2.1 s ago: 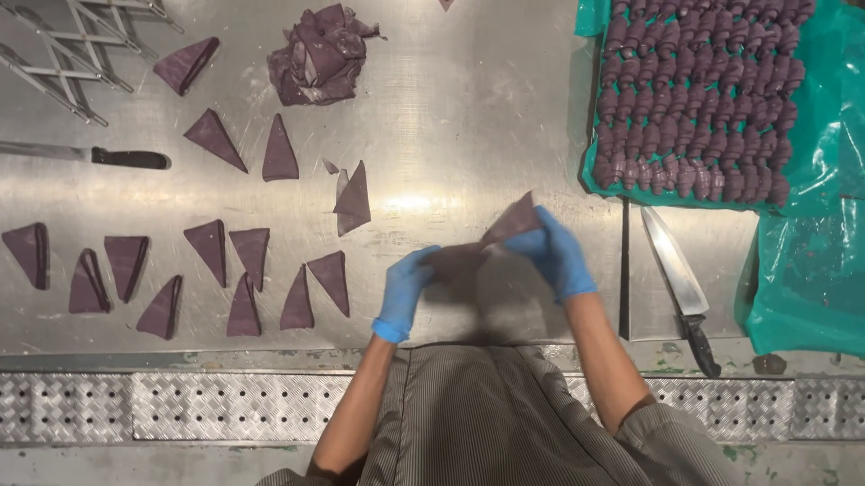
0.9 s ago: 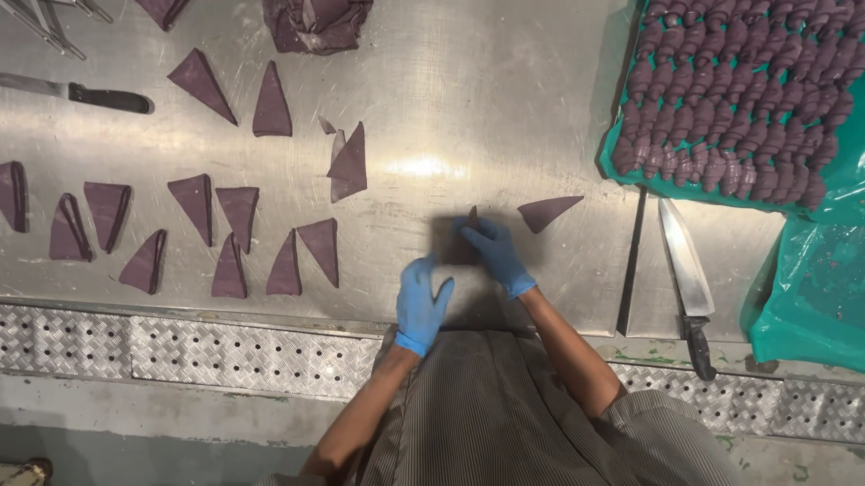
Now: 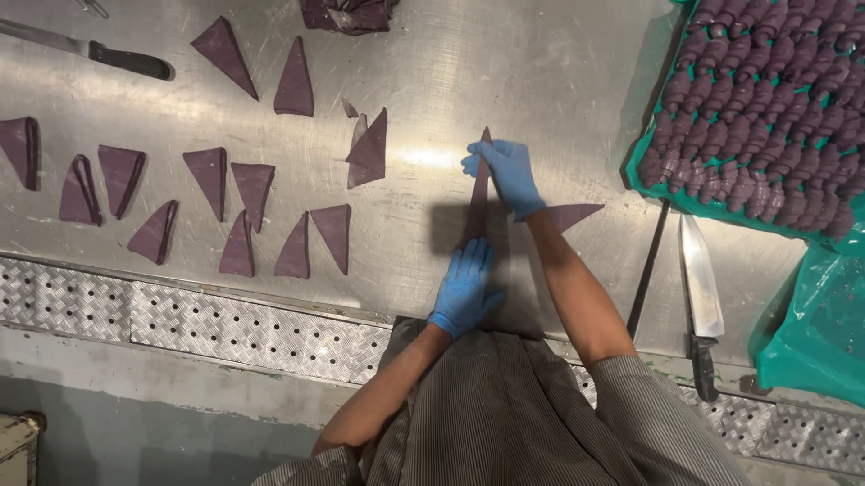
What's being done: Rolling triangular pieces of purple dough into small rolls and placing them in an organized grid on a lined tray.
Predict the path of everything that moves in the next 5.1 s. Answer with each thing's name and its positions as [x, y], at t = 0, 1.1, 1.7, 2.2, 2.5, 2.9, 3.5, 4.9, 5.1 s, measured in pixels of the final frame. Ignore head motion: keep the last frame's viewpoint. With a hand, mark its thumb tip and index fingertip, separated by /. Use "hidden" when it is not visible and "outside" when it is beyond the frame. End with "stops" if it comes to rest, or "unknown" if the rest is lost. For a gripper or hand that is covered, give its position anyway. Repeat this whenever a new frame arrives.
purple dough triangle: [478, 209] [469, 218] [466, 222] [466, 226] [469, 225] [467, 224] [467, 225] [471, 207] [472, 201]
left hand: [502, 295]/[490, 248] [452, 255]/[450, 207] [453, 253]/[448, 243] [448, 268]/[451, 252] [460, 260]/[453, 249] [462, 256]/[456, 233] [458, 262]/[461, 244] [466, 236]/[468, 213] [473, 229]/[485, 201]
right hand: [479, 145]/[471, 149] [480, 259]/[487, 223] [474, 257]/[478, 246] [477, 269]/[478, 251] [470, 262]/[479, 249] [468, 259]/[482, 241] [476, 259]/[477, 247] [472, 235]/[476, 216] [476, 228]/[481, 209]

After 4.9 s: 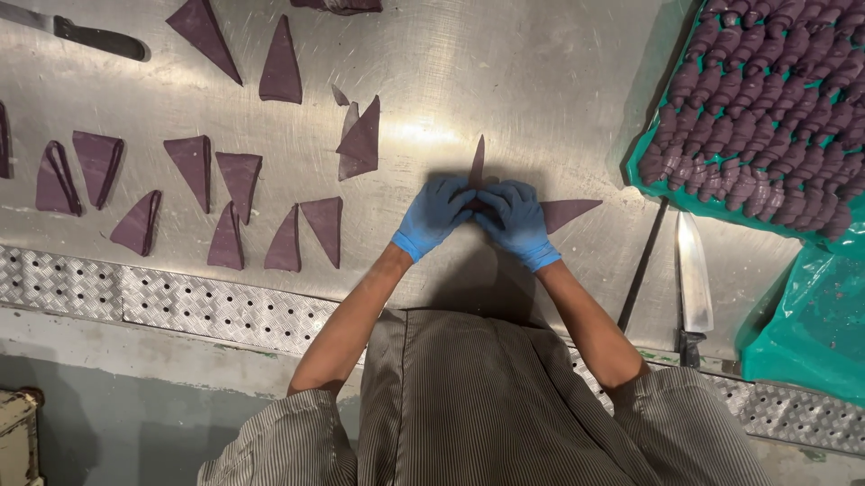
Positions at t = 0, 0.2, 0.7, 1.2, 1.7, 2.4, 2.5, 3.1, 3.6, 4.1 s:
purple dough triangle: [476, 186] [478, 179] [486, 184] [512, 197] [536, 212] [555, 202] [556, 200] [604, 158] outside outside
left hand: [470, 216]/[473, 192] [477, 209]/[491, 179] [471, 185]/[482, 170] [503, 215]/[519, 196] [525, 223]/[544, 199] [553, 221]/[572, 190] [555, 220]/[571, 191] [603, 149]/[590, 116] [540, 209]/[542, 166] [524, 226]/[521, 211]
right hand: [477, 215]/[482, 195] [481, 208]/[487, 187] [496, 192]/[492, 150] [521, 213]/[519, 164] [552, 217]/[555, 163] [568, 211]/[579, 165] [573, 211]/[584, 167] [613, 166]/[604, 149] outside outside

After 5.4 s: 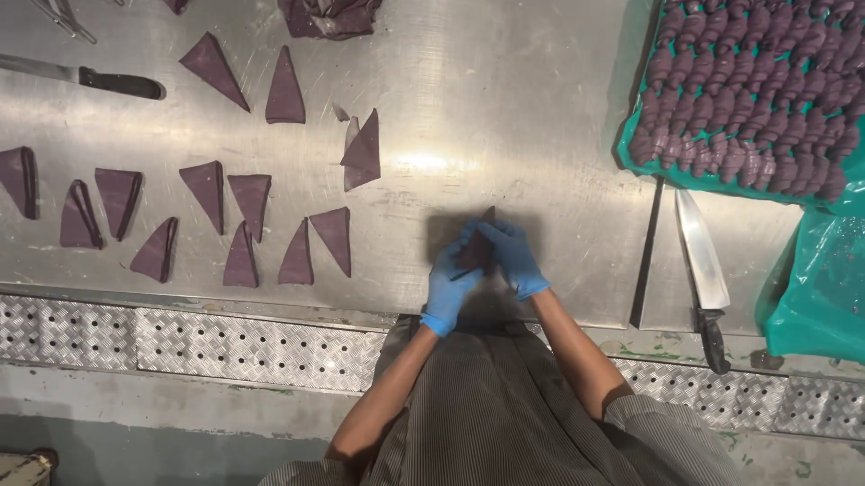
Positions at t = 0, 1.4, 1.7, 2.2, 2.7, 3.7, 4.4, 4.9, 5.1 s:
purple dough triangle: [477, 247] [472, 208] [472, 223] [469, 233] [467, 231] [468, 235] [468, 233] [468, 228] [468, 223]
left hand: [480, 272]/[464, 245] [502, 300]/[484, 257] [500, 300]/[488, 255] [461, 266]/[454, 213] [445, 266]/[448, 257] [463, 268]/[454, 258] [453, 264]/[459, 257] [459, 258]/[462, 243] [464, 254]/[463, 238]
right hand: [486, 225]/[476, 221] [469, 128]/[461, 135] [471, 123]/[463, 125] [476, 263]/[487, 221] [479, 267]/[477, 255] [471, 268]/[481, 258] [473, 265]/[475, 252] [472, 259]/[472, 246] [472, 255]/[474, 236]

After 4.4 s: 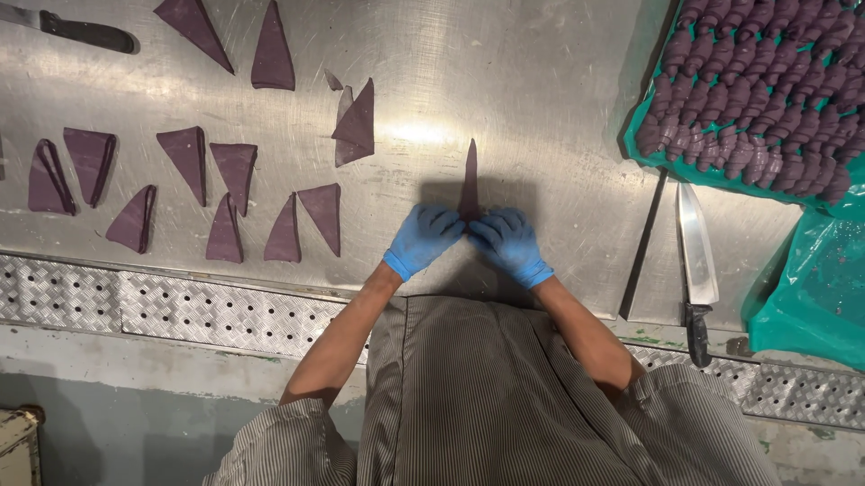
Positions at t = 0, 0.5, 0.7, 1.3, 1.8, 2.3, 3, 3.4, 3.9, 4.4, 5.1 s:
purple dough triangle: [469, 203] [470, 197] [470, 192] [471, 187] [476, 172] [495, 193] [511, 193] [524, 194] [597, 158] [685, 88] outside
left hand: [451, 234]/[458, 227] [458, 228]/[462, 212] [464, 224]/[463, 207] [471, 218]/[472, 179] [465, 178]/[472, 168] [478, 198]/[495, 177] [512, 209]/[519, 181] [517, 208]/[527, 174] [591, 168]/[607, 140] [710, 71]/[695, 26] [594, 31]/outside
right hand: [472, 236]/[474, 222] [471, 229]/[473, 215] [471, 225]/[475, 206] [475, 213]/[477, 194] [474, 187]/[480, 142] [507, 202]/[498, 156] [531, 204]/[523, 151] [543, 200]/[542, 147] [613, 163]/[621, 116] [698, 93]/[680, 69] outside

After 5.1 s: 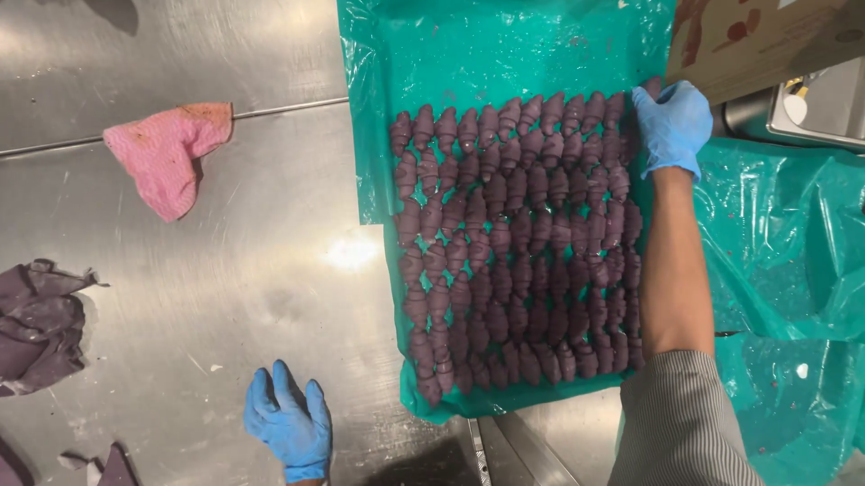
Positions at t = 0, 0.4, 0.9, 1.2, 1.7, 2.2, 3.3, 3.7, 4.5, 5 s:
purple dough triangle: [651, 92] [638, 90] [650, 77] [456, 51] [409, 109] [409, 109] hidden hidden hidden hidden
purple dough triangle: [118, 468] [118, 468] [118, 468] [118, 468] [118, 468] [203, 433] [357, 478] outside outside outside
left hand: [314, 385]/[276, 367] [313, 380]/[276, 362] [315, 384]/[277, 368] [311, 389]/[272, 371] [320, 391]/[287, 372] outside outside outside outside outside
right hand: [634, 93]/[661, 107] [624, 93]/[651, 104] [652, 63]/[655, 77] [461, 32]/[461, 50] [407, 84]/[443, 76] [417, 424]/[420, 407] outside outside outside outside

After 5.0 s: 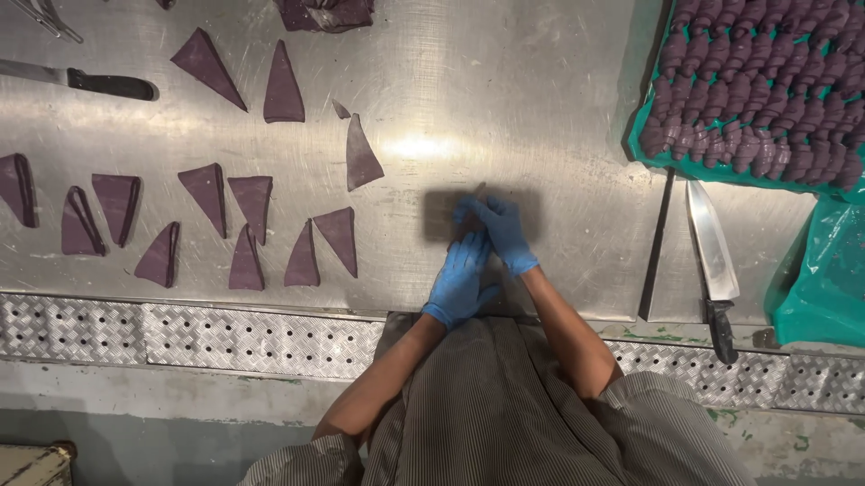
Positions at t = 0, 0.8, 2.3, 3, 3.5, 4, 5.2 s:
purple dough triangle: [472, 220] [482, 181] [467, 206] [468, 207] [467, 204] [469, 206] [471, 194]
left hand: [500, 288]/[487, 240] [507, 289]/[488, 243] [458, 239]/[456, 219] [459, 251]/[449, 241] [461, 239]/[449, 228] [451, 242]/[459, 233] [461, 232]/[462, 209]
right hand: [473, 204]/[465, 203] [493, 64]/[481, 73] [473, 241]/[479, 230] [473, 248]/[480, 238] [467, 242]/[482, 234] [474, 246]/[476, 236] [471, 232]/[474, 216]

